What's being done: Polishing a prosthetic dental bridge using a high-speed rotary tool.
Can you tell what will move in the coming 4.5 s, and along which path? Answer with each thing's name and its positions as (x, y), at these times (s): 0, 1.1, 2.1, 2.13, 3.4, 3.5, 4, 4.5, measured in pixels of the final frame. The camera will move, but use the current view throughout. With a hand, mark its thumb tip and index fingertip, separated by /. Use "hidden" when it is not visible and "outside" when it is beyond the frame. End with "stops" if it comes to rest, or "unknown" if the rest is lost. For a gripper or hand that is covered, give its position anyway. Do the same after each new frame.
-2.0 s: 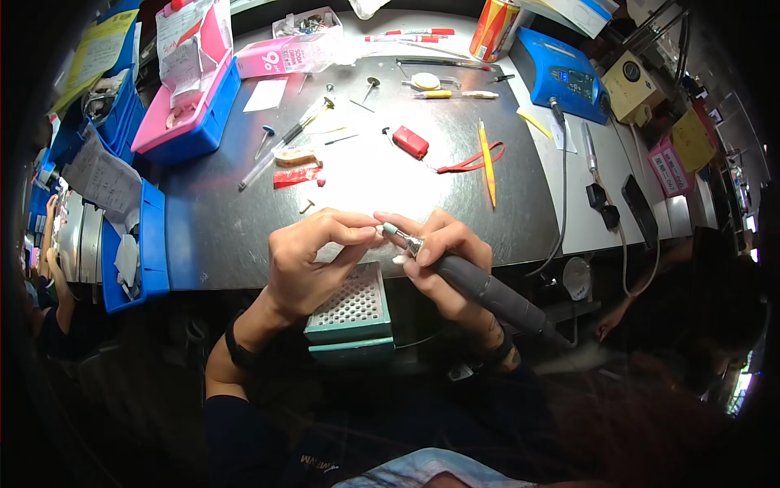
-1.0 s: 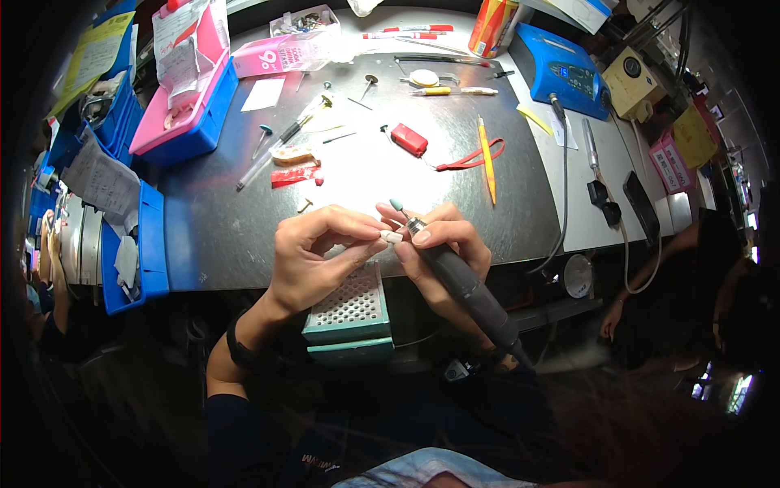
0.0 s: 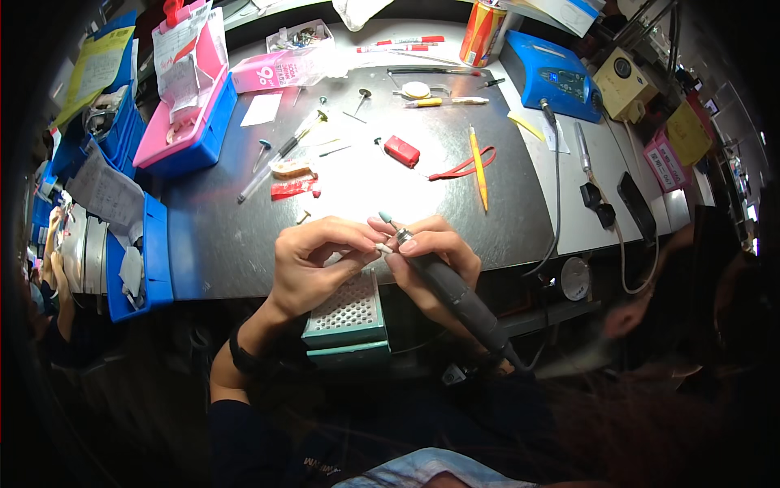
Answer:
dark gray rotary handpiece: (453, 293) (464, 295) (452, 311) (452, 311) (456, 308) (457, 308) (451, 310) (448, 297)
small white dental bridge: (383, 248) (378, 239) (374, 243) (374, 243) (368, 234) (370, 233) (366, 233) (380, 242)
left hand: (368, 257)/(372, 243) (366, 248)/(370, 226) (364, 249)/(361, 233) (363, 248)/(361, 232) (358, 248)/(363, 230) (359, 247)/(365, 230) (360, 248)/(363, 234) (368, 250)/(376, 236)
right hand: (390, 256)/(405, 243) (397, 264)/(409, 252) (388, 273)/(394, 271) (388, 273)/(394, 271) (390, 271)/(398, 263) (391, 273)/(399, 263) (388, 271)/(397, 265) (389, 253)/(406, 243)

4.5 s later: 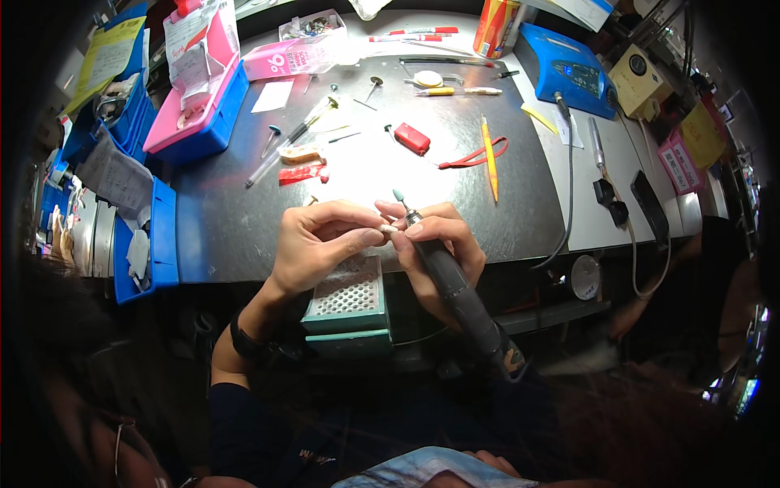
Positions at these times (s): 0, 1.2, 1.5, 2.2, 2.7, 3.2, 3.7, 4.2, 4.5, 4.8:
dark gray rotary handpiece: (453, 287) (460, 269) (466, 274) (464, 277) (465, 273) (464, 273) (466, 272) (470, 247) (456, 213) (461, 225)
left hand: (374, 236)/(382, 222) (379, 232)/(389, 216) (377, 231)/(387, 216) (374, 239)/(384, 222) (372, 237)/(372, 219) (376, 241)/(377, 227) (390, 236)/(397, 208) (392, 235)/(393, 217) (397, 229)/(399, 210) (387, 229)/(378, 204)
right hand: (395, 240)/(412, 229) (403, 230)/(415, 214) (403, 233)/(416, 217) (397, 242)/(412, 225) (396, 243)/(411, 221) (399, 242)/(411, 223) (402, 232)/(413, 213) (410, 224)/(425, 206) (417, 209)/(431, 191) (407, 205)/(418, 188)

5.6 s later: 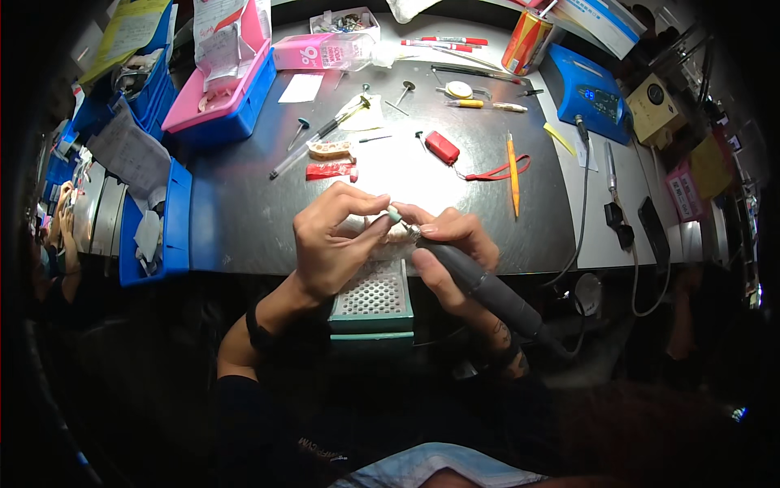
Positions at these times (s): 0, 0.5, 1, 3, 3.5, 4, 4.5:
dark gray rotary handpiece: (483, 284) (487, 278) (485, 281) (461, 278) (455, 283) (462, 271) (475, 270)
small white dental bridge: (388, 213) (391, 208) (391, 209) (383, 218) (374, 206) (373, 191) (383, 201)
left hand: (386, 216)/(384, 203) (387, 216)/(384, 202) (387, 217)/(387, 202) (388, 222)/(392, 214) (377, 214)/(378, 211) (368, 205)/(368, 200) (379, 215)/(384, 197)
right hand: (418, 255)/(429, 232) (423, 250)/(433, 228) (418, 257)/(429, 234) (401, 244)/(411, 224) (401, 249)/(412, 230) (406, 230)/(415, 208) (410, 241)/(418, 216)

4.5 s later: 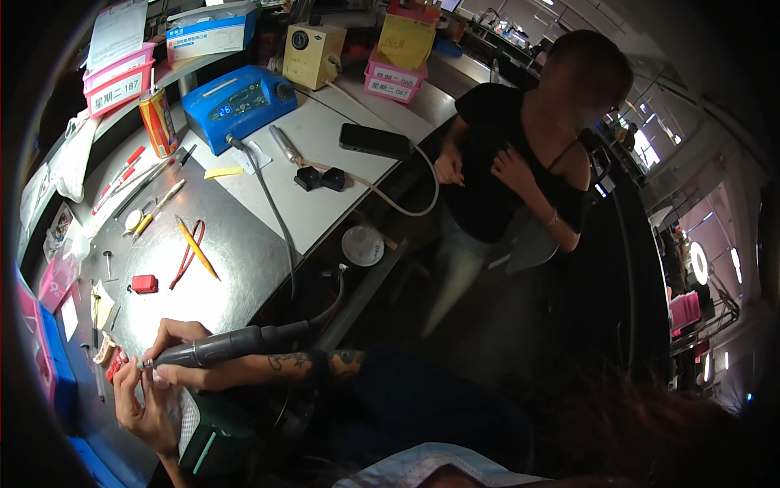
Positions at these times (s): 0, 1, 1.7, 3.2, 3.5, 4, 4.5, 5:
right hand: (166, 376)/(156, 356) (171, 375)/(164, 359) (172, 351)/(169, 334) (178, 367)/(171, 351) (172, 371)/(163, 357) (171, 379)/(163, 359) (166, 365)/(159, 345) (166, 382)/(159, 360)

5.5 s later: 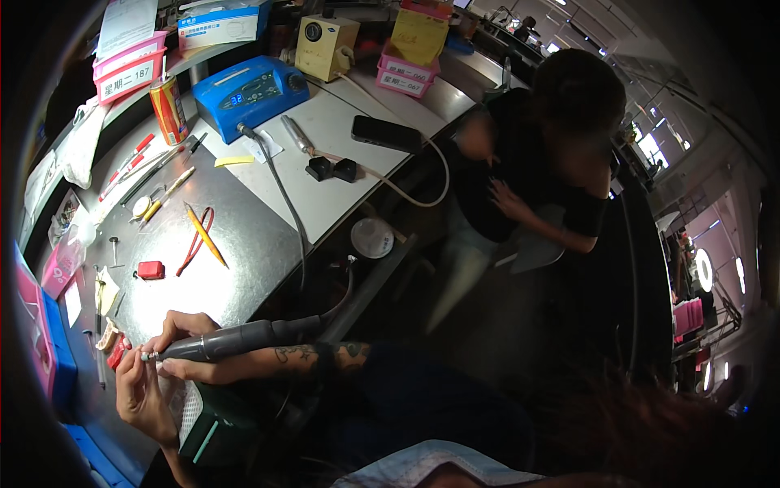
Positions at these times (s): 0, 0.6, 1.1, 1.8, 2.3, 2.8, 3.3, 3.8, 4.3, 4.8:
dark gray rotary handpiece: (229, 342) (223, 335) (203, 335) (205, 336) (209, 342) (209, 330) (214, 333) (221, 323) (216, 333) (223, 337)
small white dental bridge: (144, 355) (139, 341) (137, 337) (145, 338) (152, 343) (138, 345) (136, 337) (141, 339) (147, 340) (149, 344)
left hand: (147, 365)/(142, 354) (137, 357)/(128, 343) (139, 354)/(131, 342) (152, 357)/(137, 347) (162, 355)/(147, 344) (143, 356)/(130, 346) (144, 347)/(133, 338) (161, 346)/(122, 331) (152, 345)/(126, 329) (152, 348)/(125, 333)
right hand: (169, 371)/(162, 348) (157, 333)/(153, 319) (146, 343)/(147, 321) (145, 350)/(144, 331) (153, 353)/(152, 335) (148, 334)/(145, 316) (163, 347)/(156, 328) (167, 338)/(162, 321) (173, 351)/(164, 334) (176, 356)/(166, 340)

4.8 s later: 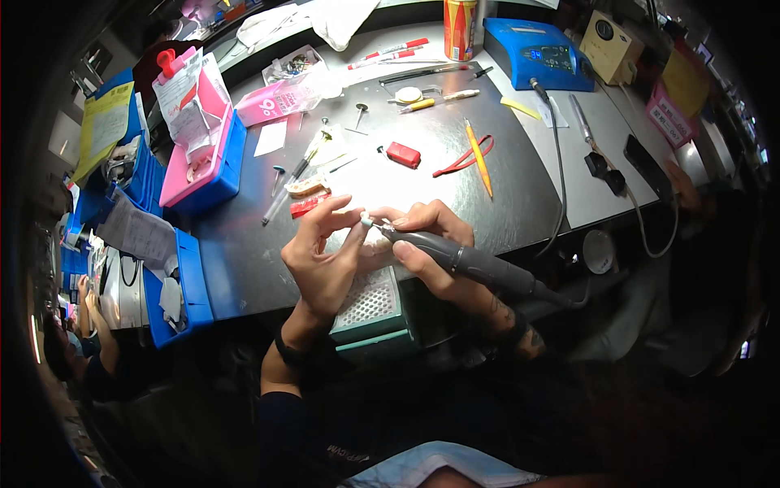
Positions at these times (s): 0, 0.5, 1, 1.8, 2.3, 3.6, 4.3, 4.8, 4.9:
dark gray rotary handpiece: (466, 260) (458, 257) (456, 255) (450, 255) (459, 259) (456, 261) (464, 248) (470, 251) (472, 249)
small white dental bridge: (364, 218) (361, 215) (357, 216) (355, 213) (357, 215) (358, 223) (391, 233) (384, 223) (386, 221)
plaster dental model: (377, 245) (377, 245) (377, 245) (377, 245) (377, 245) (377, 245) (377, 245) (391, 216) (394, 216)
left hand: (364, 223)/(344, 194) (355, 223)/(341, 200) (353, 224)/(343, 198) (347, 220)/(336, 192) (350, 221)/(338, 194) (358, 226)/(345, 201) (371, 250)/(375, 236) (374, 237)/(373, 213) (380, 243)/(377, 209)
right hand: (399, 248)/(399, 227) (392, 246)/(394, 225) (394, 241)/(395, 223) (385, 240)/(386, 221) (388, 246)/(390, 225) (397, 243)/(399, 223) (405, 208)/(416, 184) (399, 232)/(428, 191) (402, 230)/(431, 190)

